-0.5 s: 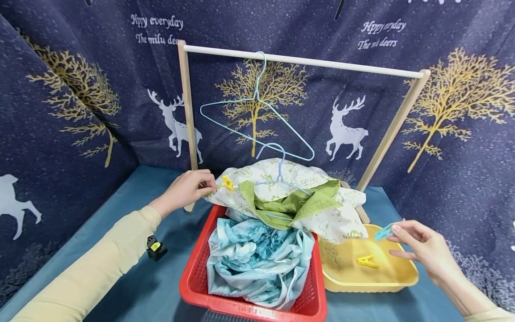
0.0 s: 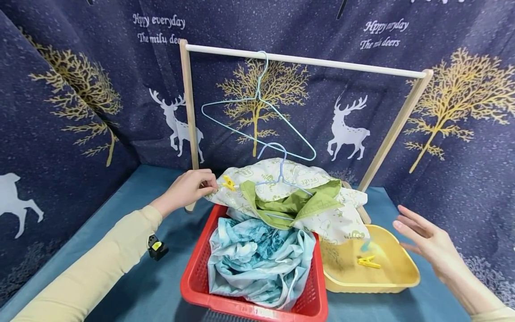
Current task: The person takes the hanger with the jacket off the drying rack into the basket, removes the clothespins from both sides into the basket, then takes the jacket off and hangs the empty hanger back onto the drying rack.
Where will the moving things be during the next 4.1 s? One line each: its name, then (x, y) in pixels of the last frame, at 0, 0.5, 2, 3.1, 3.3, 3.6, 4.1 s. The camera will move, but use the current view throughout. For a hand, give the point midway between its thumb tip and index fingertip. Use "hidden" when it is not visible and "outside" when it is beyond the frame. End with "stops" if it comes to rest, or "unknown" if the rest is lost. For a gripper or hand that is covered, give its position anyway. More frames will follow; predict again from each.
right hand: (397, 216) (392, 197) (310, 170) (250, 178) (240, 172) (233, 172) (231, 180)

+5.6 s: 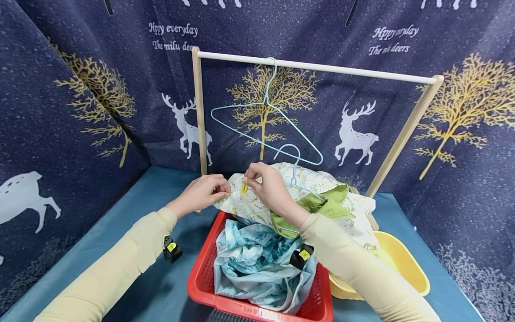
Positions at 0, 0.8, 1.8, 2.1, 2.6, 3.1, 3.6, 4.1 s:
yellow clothespin: (245, 188) (253, 189) (273, 199) (282, 199) (305, 199) (326, 195) (353, 196) (371, 203)
white floral jacket with green lining: (304, 201) (308, 204) (292, 211) (295, 209) stops
right hand: (245, 183) (256, 187) (279, 199) (291, 199) (313, 199) (337, 195) (366, 197) (382, 204)

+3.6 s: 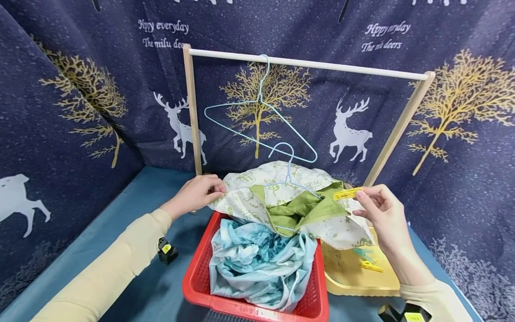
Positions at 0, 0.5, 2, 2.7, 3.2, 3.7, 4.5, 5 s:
yellow clothespin: (348, 193) (365, 200) (360, 251) (360, 251) (360, 251) hidden hidden hidden
right hand: (360, 194) (376, 201) (399, 211) (362, 191) (317, 184) (289, 180) (291, 184) (299, 185)

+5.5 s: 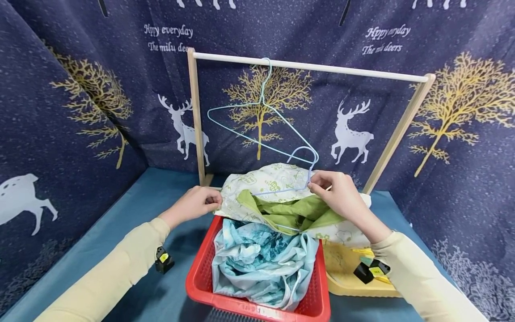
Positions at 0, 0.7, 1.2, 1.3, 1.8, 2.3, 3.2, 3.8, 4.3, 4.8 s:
lavender-blue wire hanger: (304, 196) (316, 195) (323, 194) (323, 194) (326, 194) (325, 191) (309, 176) (309, 154) (321, 121) (352, 99)
right hand: (309, 186) (322, 185) (330, 186) (331, 186) (335, 186) (338, 185) (319, 168) (322, 143) (334, 107) (366, 81)

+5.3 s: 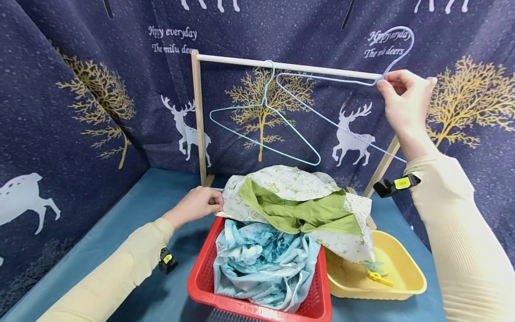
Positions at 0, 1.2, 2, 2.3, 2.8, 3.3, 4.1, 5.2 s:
lavender-blue wire hanger: (369, 98) (355, 104) (345, 124) (340, 125) stops
right hand: (380, 79) (367, 79) (355, 102) (352, 105) (352, 106) (350, 107) (345, 110) (344, 186)

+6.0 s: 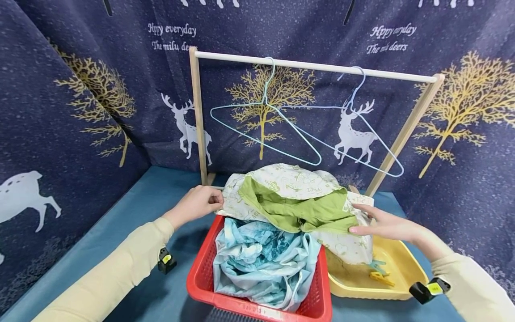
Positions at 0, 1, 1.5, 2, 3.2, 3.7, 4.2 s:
white floral jacket with green lining: (297, 205) (293, 205) (292, 206) (289, 205) (275, 199) (269, 193) (278, 199)
right hand: (352, 216) (350, 227) (335, 224) (326, 223) (283, 184) (269, 169) (255, 208)

